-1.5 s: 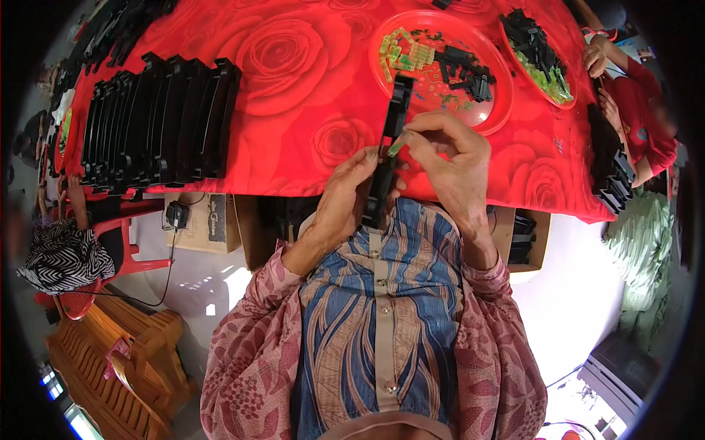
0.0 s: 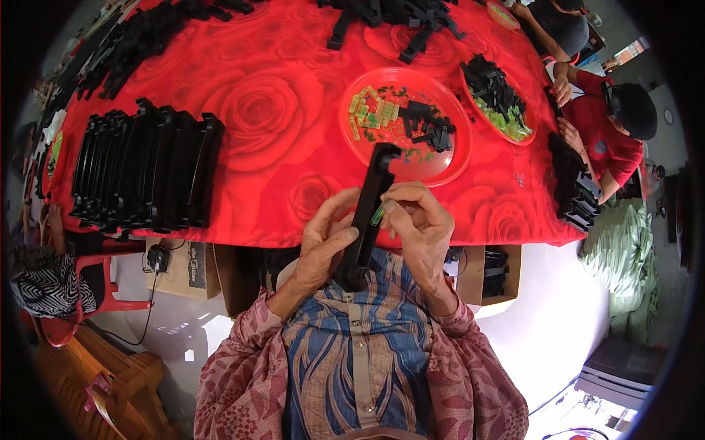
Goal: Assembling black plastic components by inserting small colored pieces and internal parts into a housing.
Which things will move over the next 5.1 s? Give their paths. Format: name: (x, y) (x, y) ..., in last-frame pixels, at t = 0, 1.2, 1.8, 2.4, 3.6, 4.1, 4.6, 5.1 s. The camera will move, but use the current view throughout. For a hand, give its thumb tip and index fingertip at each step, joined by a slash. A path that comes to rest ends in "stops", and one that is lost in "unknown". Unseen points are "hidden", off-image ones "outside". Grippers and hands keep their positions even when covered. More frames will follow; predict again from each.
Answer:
small green level vial: (379, 214) (366, 208) (359, 218) (363, 216) (367, 216) (368, 210) hidden hidden
left hand: (355, 232)/(357, 192) (346, 208)/(357, 209) (348, 211)/(362, 212) (351, 212)/(361, 222) (369, 229)/(365, 225) (365, 225)/(358, 226) (362, 229)/(357, 227) (367, 236)/(361, 226)
right hand: (389, 206)/(387, 197) (376, 201)/(380, 194) (368, 210)/(371, 205) (376, 215)/(373, 205) (377, 229)/(369, 206) (386, 216)/(394, 192) (372, 219)/(380, 195) (382, 215)/(382, 204)

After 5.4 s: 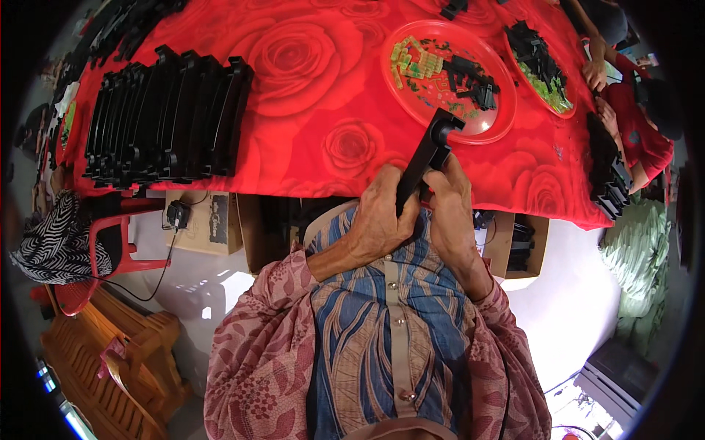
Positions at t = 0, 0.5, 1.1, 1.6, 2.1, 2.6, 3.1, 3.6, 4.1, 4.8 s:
long black plastic housing: (412, 177) (410, 167) (410, 167) (408, 164) (413, 164) (402, 153) (404, 157) (399, 153) (402, 163) (404, 164)
left hand: (410, 193)/(401, 188) (407, 183)/(401, 177) (404, 190)/(401, 174) (404, 187)/(398, 175) (405, 189)/(399, 171) (397, 171)/(392, 162) (402, 177)/(395, 161) (395, 181)/(387, 143) (397, 170)/(401, 167) (387, 164)/(398, 162)
right hand: (426, 168)/(423, 154) (422, 163)/(425, 159) (415, 177)/(424, 166) (415, 174)/(416, 170) (419, 166)/(422, 158) (405, 170)/(430, 137) (413, 168)/(411, 149) (407, 173)/(410, 149) (415, 165)/(417, 149) (415, 171)/(418, 151)

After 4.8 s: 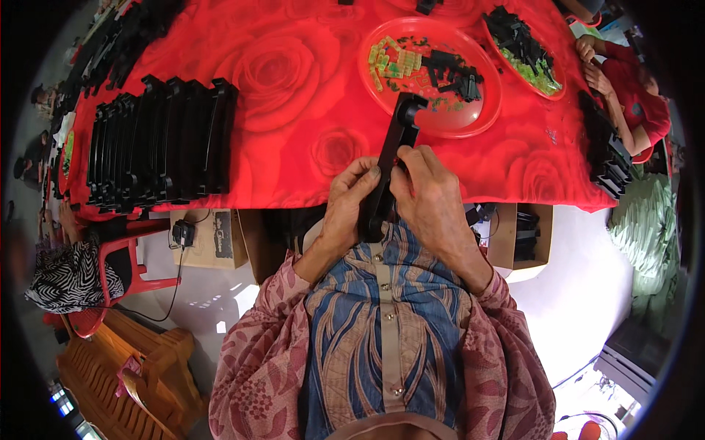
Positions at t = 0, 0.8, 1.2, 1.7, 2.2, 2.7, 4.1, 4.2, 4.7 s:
left hand: (374, 168)/(385, 164) (385, 178)/(391, 170) (373, 170)/(385, 166) (359, 162)/(370, 154) (376, 171)/(380, 157) (370, 166)/(377, 155) (379, 197)/(387, 178) (371, 191)/(386, 182) (364, 184)/(385, 178)
right hand: (400, 173)/(400, 152) (406, 178)/(406, 164) (399, 173)/(399, 160) (383, 170)/(386, 144) (397, 169)/(397, 151) (394, 168)/(394, 151) (407, 178)/(411, 172) (407, 176)/(411, 173) (404, 174)/(406, 171)

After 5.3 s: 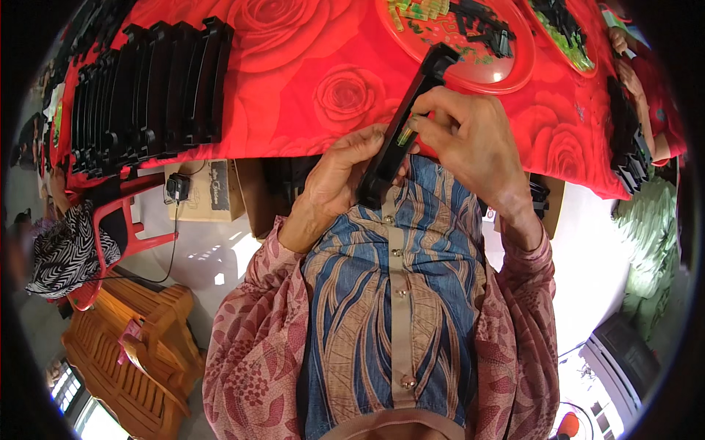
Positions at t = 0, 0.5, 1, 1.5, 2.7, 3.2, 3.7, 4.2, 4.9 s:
long black plastic housing: (403, 125) (399, 125) (401, 124) (399, 115) (392, 162) (402, 167) (396, 169) (378, 153) (370, 160)
small green level vial: (405, 134) (402, 134) (400, 127) (398, 121) hidden hidden hidden (395, 160) (383, 170)
left hand: (377, 132)/(401, 131) (385, 140)/(403, 139) (395, 154)/(395, 128) (394, 141)/(390, 128) (379, 174)/(376, 163) (371, 181)/(375, 166) (369, 177)/(379, 160) (348, 150)/(351, 112) (346, 134)/(351, 131)
right hand: (426, 125)/(427, 122) (416, 139)/(414, 121) (411, 157)/(418, 118) (431, 137)/(444, 96) (415, 173)/(417, 154) (413, 178)/(421, 160) (418, 176)/(423, 162) (420, 168)/(424, 158) (395, 172)/(396, 158)

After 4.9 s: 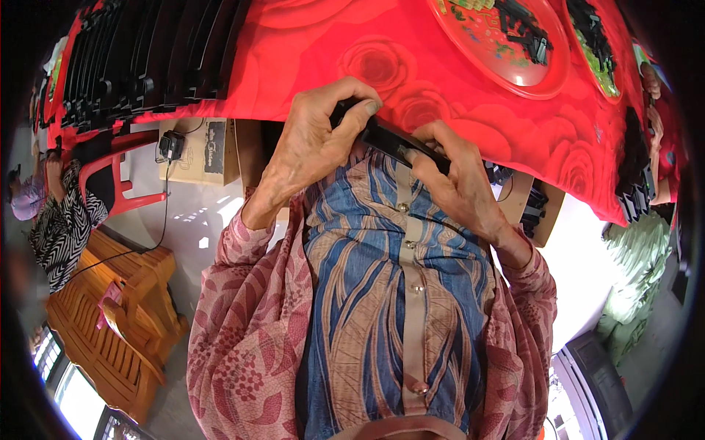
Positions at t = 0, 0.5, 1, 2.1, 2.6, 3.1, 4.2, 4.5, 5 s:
long black plastic housing: (391, 140) (399, 154) (400, 154) (376, 143) (377, 144) (372, 142) (434, 116) (431, 123) (411, 99)
small green level vial: (404, 152) hidden hidden (386, 155) (389, 156) (382, 155) (429, 119) (429, 128) hidden
left hand: (371, 108)/(376, 105) (374, 117)/(388, 112) (370, 115)/(377, 105) (342, 101)/(353, 104) (344, 101)/(355, 102) (343, 100)/(354, 101) (359, 99)/(381, 105) (406, 105)/(432, 136) (386, 91)/(413, 115)
right hand: (416, 156)/(418, 142) (418, 178)/(424, 159) (422, 172)/(424, 154) (422, 190)/(408, 163) (419, 190)/(410, 168) (408, 192)/(399, 162) (495, 95)/(492, 78) (469, 62)/(468, 43) (417, 119)/(437, 72)

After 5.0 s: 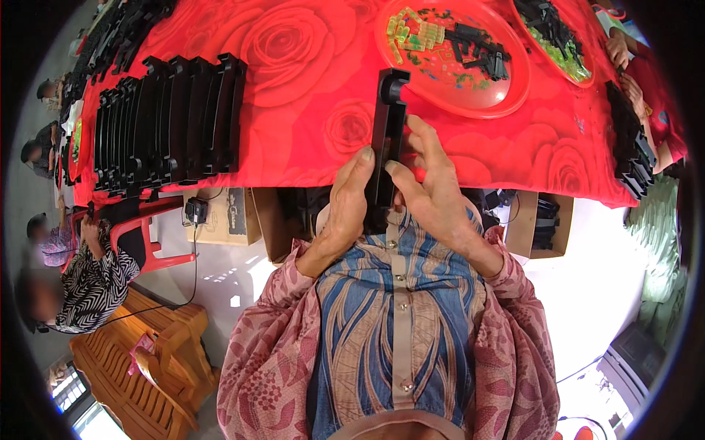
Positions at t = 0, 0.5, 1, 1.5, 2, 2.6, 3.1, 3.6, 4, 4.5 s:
long black plastic housing: (386, 151) (349, 144) (348, 144) (347, 144) (352, 144) (354, 142) (361, 150) (363, 114) (369, 121) (359, 121)
small black plastic strip: hidden hidden hidden hidden hidden hidden hidden (441, 122) (421, 138) (411, 134)
left hand: (363, 149)/(393, 164) (327, 149)/(363, 144) (332, 165)/(351, 139) (337, 168)/(355, 143) (335, 153)/(367, 148) (347, 140)/(361, 147) (392, 167)/(374, 154) (403, 134)/(381, 116) (408, 150)/(385, 126) (403, 143)/(379, 122)
right hand: (392, 168)/(404, 120) (375, 197)/(374, 147) (334, 223)/(345, 148) (336, 217)/(357, 144) (359, 201)/(365, 144) (486, 75)/(477, 61) (481, 76)/(476, 65) (447, 125)/(441, 108) (423, 143)/(417, 122) (430, 135)/(432, 129)

